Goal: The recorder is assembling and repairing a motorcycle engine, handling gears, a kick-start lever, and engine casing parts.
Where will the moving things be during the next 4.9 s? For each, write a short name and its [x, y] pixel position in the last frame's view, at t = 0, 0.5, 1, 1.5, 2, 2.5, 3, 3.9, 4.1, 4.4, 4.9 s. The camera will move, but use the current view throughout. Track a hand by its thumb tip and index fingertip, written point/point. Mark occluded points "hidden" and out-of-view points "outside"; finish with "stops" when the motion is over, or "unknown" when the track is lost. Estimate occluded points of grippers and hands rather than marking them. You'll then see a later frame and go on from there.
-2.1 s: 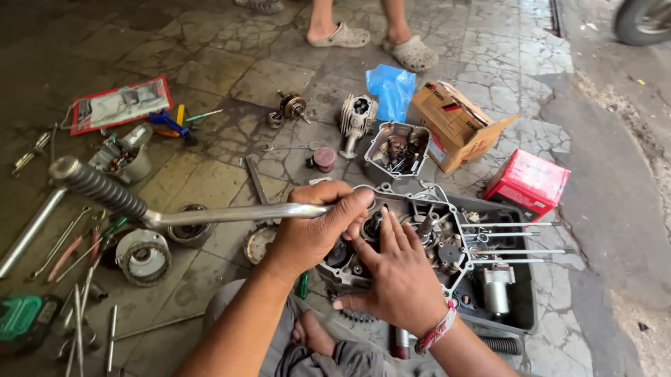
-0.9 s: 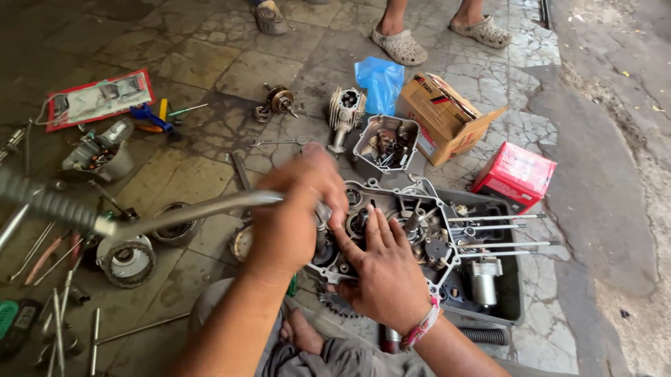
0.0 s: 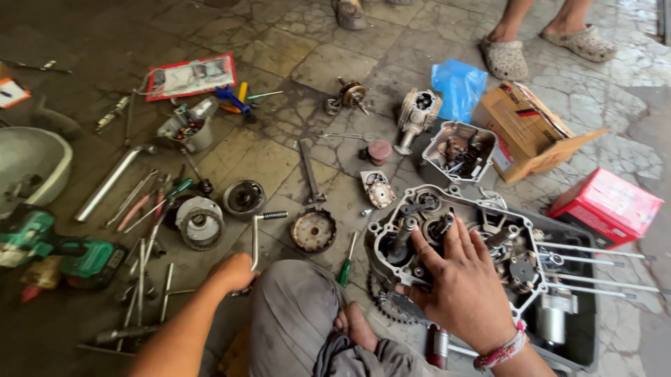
chrome kick-start lever with black rubber grip: [255, 241] [272, 228] [278, 230] stops
aluminium engine crankcase with long studs: [456, 254] [456, 254] [456, 254] [456, 254] [453, 248] [450, 248] [448, 246] [456, 253] [460, 250] [438, 239] [445, 236]
left hand: [257, 277]/[247, 276] [286, 236]/[273, 230] [415, 218]/[417, 199] [407, 217]/[418, 202] [387, 213]/[384, 233] [385, 213]/[387, 224] [380, 208]/[391, 218] [378, 228]/[391, 224] [382, 246]/[375, 230] [391, 280]/[357, 257] [403, 282]/[367, 248]
right hand: [401, 288]/[413, 220] [393, 293]/[412, 225] [552, 362]/[555, 333] [576, 342]/[604, 311] [541, 282]/[534, 227] [539, 280]/[537, 240] [595, 306]/[632, 287] [540, 307]/[491, 280] [550, 274]/[503, 254] [523, 213]/[487, 214] [539, 318]/[531, 324]

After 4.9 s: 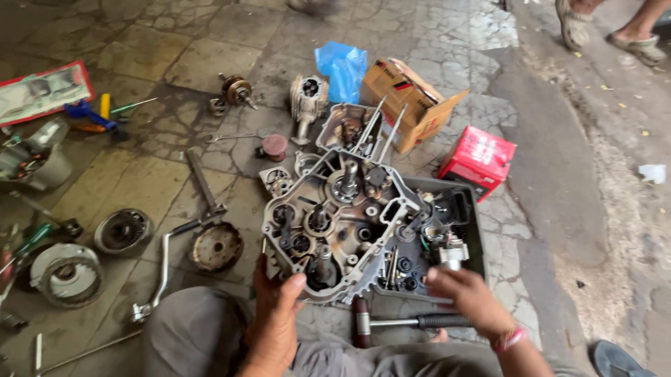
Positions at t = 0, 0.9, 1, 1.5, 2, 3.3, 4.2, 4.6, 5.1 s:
aluminium engine crankcase with long studs: [335, 221] [332, 206] [330, 208] [330, 208] [330, 208] [335, 210] [334, 225] [326, 239] [369, 250]
left hand: [297, 279]/[265, 252] [239, 218]/[262, 206] [226, 225]/[253, 218] [222, 225]/[246, 223] [223, 223]/[249, 221] [255, 226]/[257, 212] [237, 230]/[248, 209] [235, 232]/[254, 226] [297, 228]/[318, 221]
right hand: [433, 272]/[431, 279] [398, 313]/[406, 315] [396, 324]/[411, 326] [389, 339]/[410, 337] [385, 343]/[407, 340] [449, 174]/[399, 178] [445, 178]/[419, 163] [518, 206]/[471, 136] [500, 245]/[487, 175]

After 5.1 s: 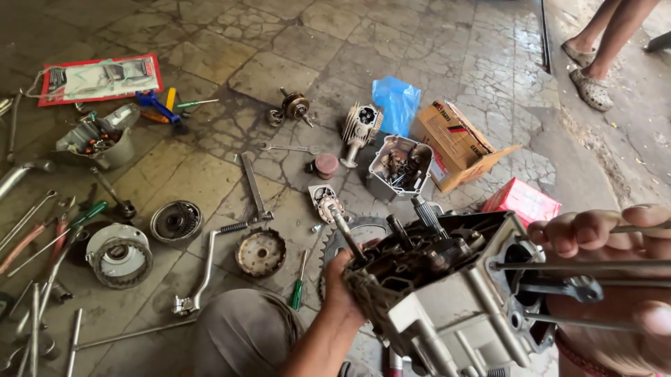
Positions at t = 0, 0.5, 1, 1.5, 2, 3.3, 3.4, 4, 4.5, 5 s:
aluminium engine crankcase with long studs: [446, 288] [452, 291] [448, 254] [443, 247] [420, 246] [376, 245] [375, 245] [381, 247] [372, 246] [364, 249]
left hand: [357, 249]/[378, 245] [342, 248]/[355, 243] [480, 314]/[394, 166] [460, 278]/[404, 177] [430, 292]/[389, 182] [372, 270]/[332, 183] [371, 296]/[333, 180] [372, 300]/[334, 190] [360, 299]/[330, 191] [342, 305]/[315, 194]
right hand: [652, 321]/[632, 244] [617, 283]/[604, 237] [484, 203]/[498, 156] [435, 189]/[466, 116] [485, 261]/[444, 248] [431, 250]/[413, 236] [433, 250]/[415, 237] [451, 257]/[420, 237] [434, 293]/[403, 275] [431, 289]/[396, 259]

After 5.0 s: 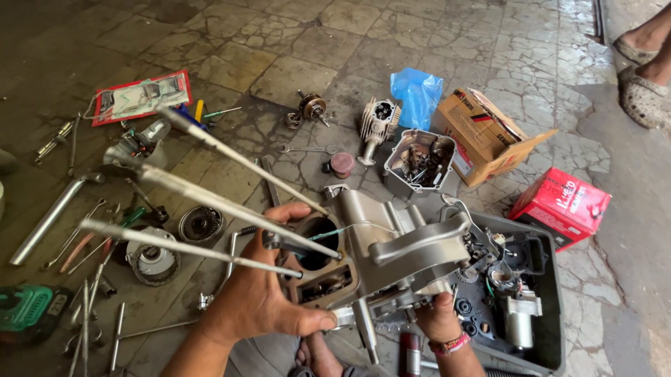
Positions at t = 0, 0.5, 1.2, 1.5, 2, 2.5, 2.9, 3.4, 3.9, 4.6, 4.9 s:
aluminium engine crankcase with long studs: [375, 257] [373, 255] [532, 286] [490, 295] [485, 273] [445, 277] [420, 267] [417, 261] [416, 265] [409, 273] [409, 273]
left hand: [324, 321]/[302, 208] [315, 308]/[291, 215] [446, 344]/[437, 256] [440, 234]/[469, 229] [403, 203]/[430, 212] [355, 219]/[374, 228] [340, 229]/[351, 239] [342, 229]/[348, 245] [347, 241]/[331, 237] [344, 259]/[347, 249] [337, 253]/[299, 236]
right hand: [451, 297]/[416, 265] [455, 270]/[421, 254] [667, 273]/[606, 253] [593, 285]/[544, 283] [554, 238]/[528, 243] [501, 239]/[474, 257] [471, 218]/[453, 239] [462, 220]/[447, 240] [460, 227]/[446, 246] [460, 224]/[438, 238] [457, 228]/[434, 244]

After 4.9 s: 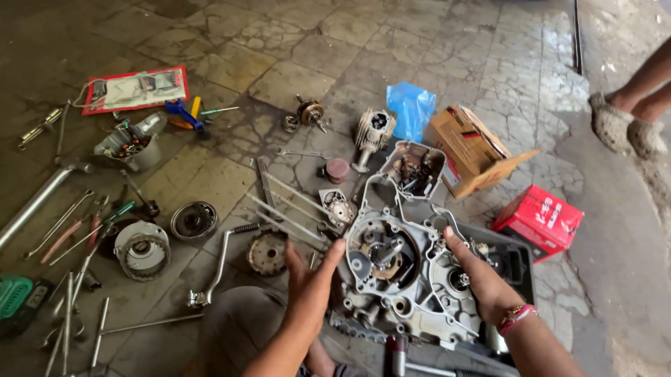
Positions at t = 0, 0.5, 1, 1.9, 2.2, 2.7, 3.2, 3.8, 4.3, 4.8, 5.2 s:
aluminium engine crankcase with long studs: [404, 272] [435, 273] [443, 270] [434, 275] [433, 274] [435, 308] [451, 292] stops
left hand: [340, 248]/[304, 233] [379, 281]/[361, 267] [392, 271]/[359, 217] [338, 231]/[335, 228] [336, 232]/[336, 234] [329, 238]/[327, 239] [295, 233]/[290, 231] [303, 266]/[290, 256] [303, 278]/[290, 264] stops
right hand: [449, 233]/[427, 247] [455, 233]/[431, 247] [459, 232]/[432, 246] [459, 250]/[436, 266] [465, 254]/[441, 270] [483, 271]/[452, 281] [312, 317]/[305, 342] [304, 313]/[292, 332] [304, 315]/[294, 336] stops

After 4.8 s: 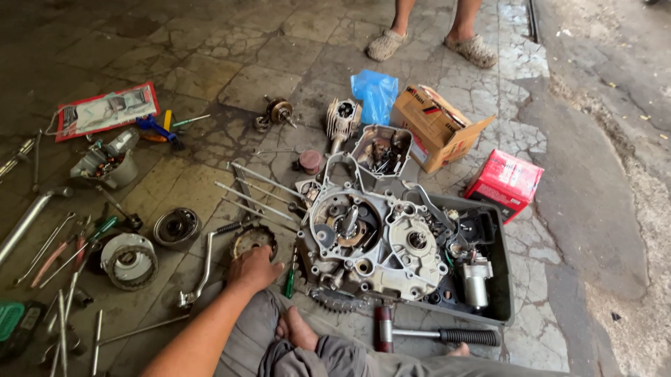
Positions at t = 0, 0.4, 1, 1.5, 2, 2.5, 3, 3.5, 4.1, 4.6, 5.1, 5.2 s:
left hand: [282, 266]/[269, 257] [282, 265]/[270, 255] [246, 120]/[227, 117] [315, 89]/[321, 97] [290, 89]/[300, 102] [293, 89]/[311, 106] [306, 94]/[330, 111] [311, 98]/[332, 113] [304, 95]/[323, 111] [270, 83]/[319, 103] [270, 87]/[321, 107] [267, 90]/[316, 109]
right hand: [294, 306]/[286, 329] [294, 306]/[289, 328] [260, 320]/[258, 226] [284, 204]/[280, 149] [263, 296]/[250, 215] [257, 210]/[298, 141] [259, 218]/[285, 153] [266, 218]/[291, 152] [267, 229]/[291, 147] [264, 224]/[285, 178] [261, 214]/[301, 157] [251, 242]/[290, 178]

